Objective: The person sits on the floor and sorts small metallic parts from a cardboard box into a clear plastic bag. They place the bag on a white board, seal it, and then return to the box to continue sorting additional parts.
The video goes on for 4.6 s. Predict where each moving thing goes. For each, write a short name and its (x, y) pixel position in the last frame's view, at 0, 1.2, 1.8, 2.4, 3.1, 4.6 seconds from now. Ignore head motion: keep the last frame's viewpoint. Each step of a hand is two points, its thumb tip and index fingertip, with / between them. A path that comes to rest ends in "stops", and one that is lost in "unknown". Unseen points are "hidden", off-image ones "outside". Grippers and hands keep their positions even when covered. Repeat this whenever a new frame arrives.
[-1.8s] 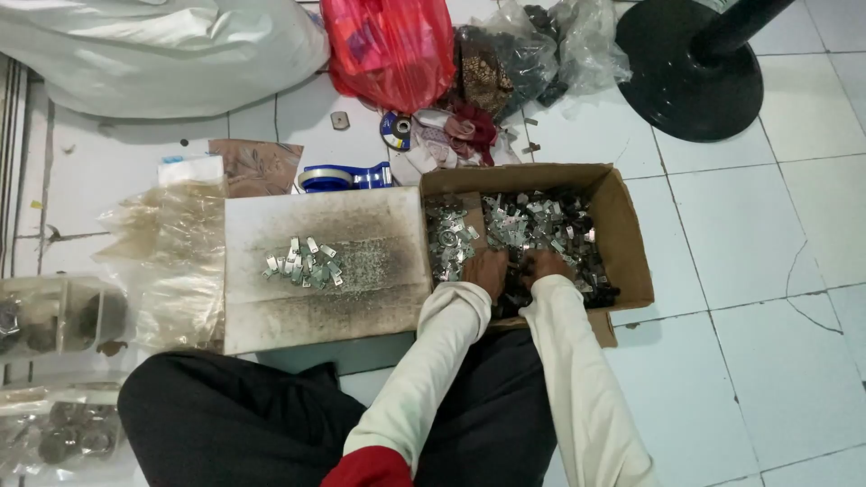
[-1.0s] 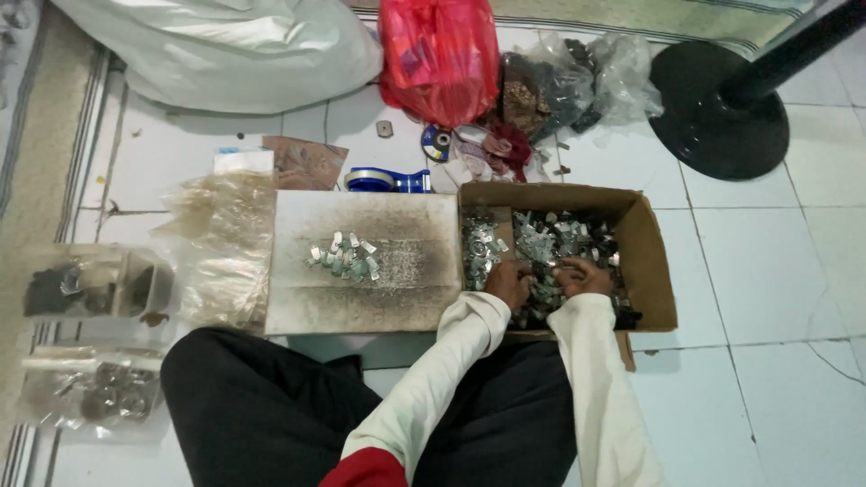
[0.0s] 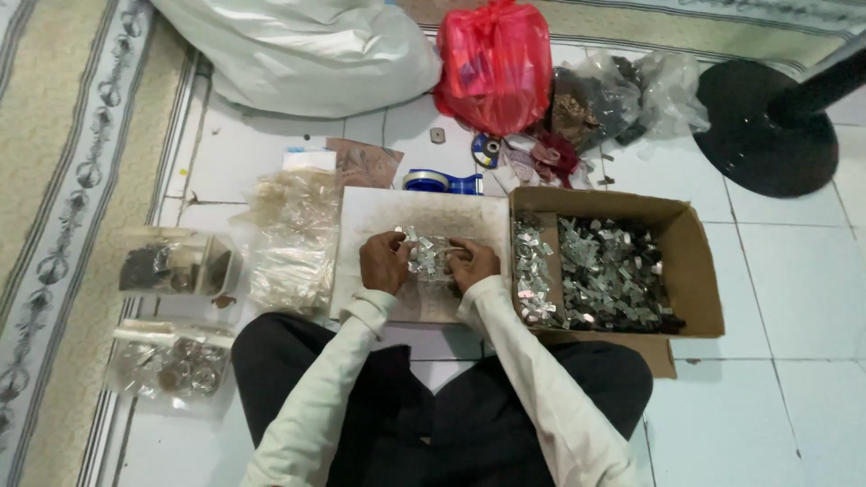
small clear plastic bag: hidden hidden hidden (283, 251) (356, 279) (407, 385)
left hand: (408, 243)/(404, 237) (485, 321)/(486, 305) (289, 264)/(273, 254) (261, 240)/(261, 242) (320, 303)/(314, 300) (400, 384)/(397, 365)
right hand: (450, 258)/(447, 241) (539, 265)/(548, 259) (539, 269)/(545, 263) (538, 272)/(544, 263) (391, 317)/(391, 295) (412, 377)/(419, 373)

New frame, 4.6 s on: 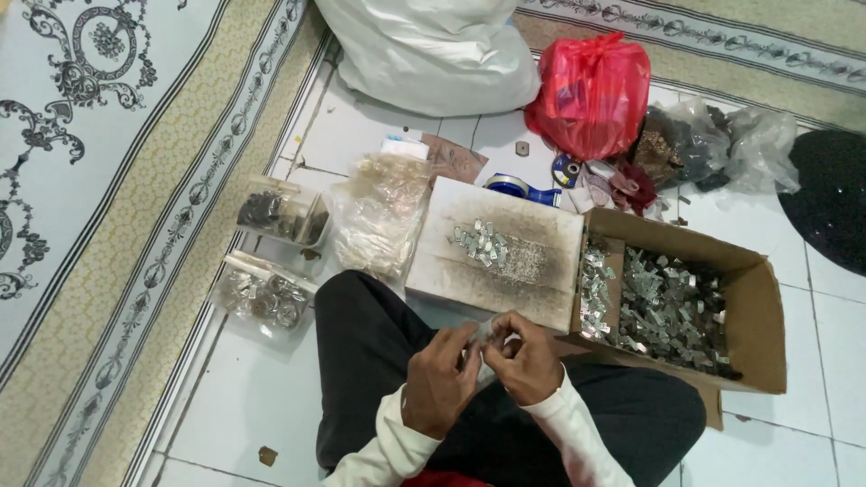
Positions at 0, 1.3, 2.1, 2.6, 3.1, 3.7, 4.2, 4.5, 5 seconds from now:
small clear plastic bag: (480, 349) (482, 339) (447, 279) (472, 251) (476, 250) (469, 247) (462, 249) (465, 249) (484, 246)
small metal clip: hidden hidden hidden (530, 250) (490, 241) hidden hidden hidden hidden
left hand: (475, 346)/(478, 327) (463, 332)/(465, 317) (430, 259)/(431, 248) (457, 228)/(457, 220) (465, 227)/(463, 231) (447, 223)/(450, 228) (444, 225)/(444, 226) (447, 224)/(447, 227) (466, 225)/(465, 227)
right hand: (483, 345)/(492, 342) (472, 346)/(469, 329) (507, 265)/(504, 252) (529, 254)/(530, 242) (492, 244)/(502, 231) (511, 244)/(512, 229) (493, 255)/(498, 244) (506, 248)/(511, 241) (503, 238)/(512, 226)

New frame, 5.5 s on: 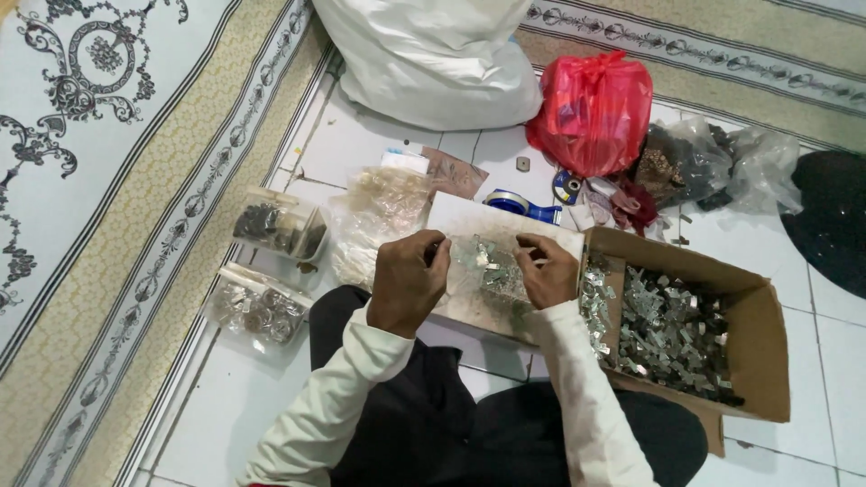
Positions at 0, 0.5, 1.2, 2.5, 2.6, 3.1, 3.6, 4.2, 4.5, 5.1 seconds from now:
small metal clip: hidden (491, 266) (526, 248) hidden hidden hidden hidden hidden hidden hidden
right hand: (517, 250)/(521, 237) (489, 269)/(495, 260) (523, 251)/(534, 238) (500, 289)/(509, 278) (501, 284)/(506, 267) (502, 288)/(507, 281) (492, 268)/(515, 259) (515, 251)/(514, 244) (487, 280)/(498, 269) (496, 276)/(499, 272)

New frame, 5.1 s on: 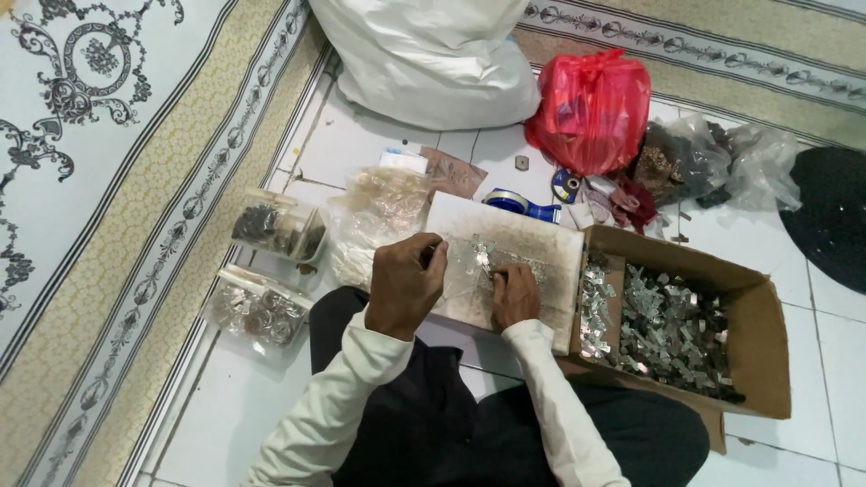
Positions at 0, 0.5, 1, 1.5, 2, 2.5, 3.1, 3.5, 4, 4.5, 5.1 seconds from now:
small metal clip: hidden hidden hidden hidden (489, 269) (516, 248) hidden hidden hidden hidden hidden
small metal clip: hidden hidden hidden hidden hidden hidden hidden hidden (502, 259) (465, 268) hidden
right hand: (496, 276)/(498, 271) (497, 266)/(492, 259) (509, 269)/(512, 254) (499, 275)/(502, 271) (487, 277)/(494, 272) (513, 257)/(523, 247) (497, 241)/(502, 231) (474, 264)/(484, 252) (496, 262)/(503, 257) (460, 271)/(463, 259) (487, 263)/(493, 252)

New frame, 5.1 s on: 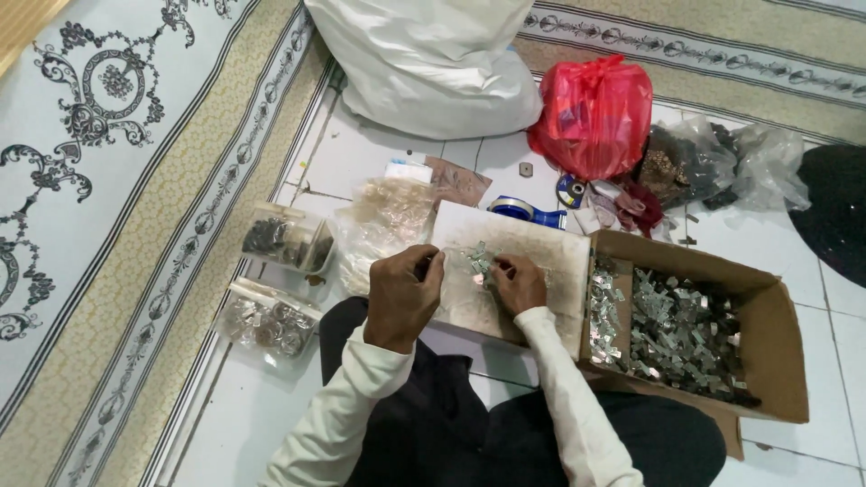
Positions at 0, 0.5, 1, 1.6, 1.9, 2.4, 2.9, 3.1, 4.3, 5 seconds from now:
small metal clip: hidden hidden hidden hidden (492, 277) (524, 259) hidden hidden hidden hidden
right hand: (493, 269)/(498, 258) (488, 277)/(494, 271) (498, 285)/(491, 267) (486, 285)/(491, 268) (494, 287)/(496, 273) (536, 262)/(539, 250) (514, 264)/(507, 250) (517, 271)/(508, 259) (504, 288)/(504, 283) (498, 269)/(492, 253)

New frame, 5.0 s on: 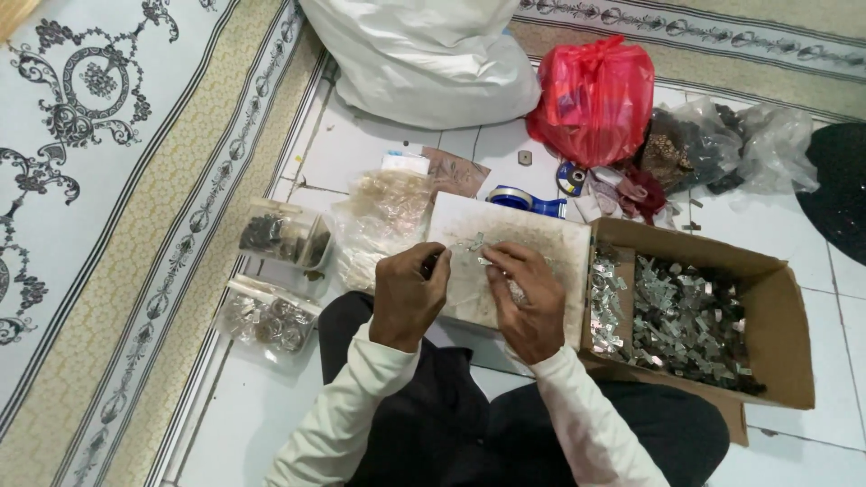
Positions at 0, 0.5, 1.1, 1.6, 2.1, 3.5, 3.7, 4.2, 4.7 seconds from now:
right hand: (491, 264)/(485, 248) (502, 272)/(502, 259) (489, 268)/(492, 264) (486, 270)/(490, 262) (487, 273)/(490, 266) (481, 277)/(489, 263) (487, 276)/(493, 270) (487, 279)/(491, 268) (489, 272)/(496, 261)

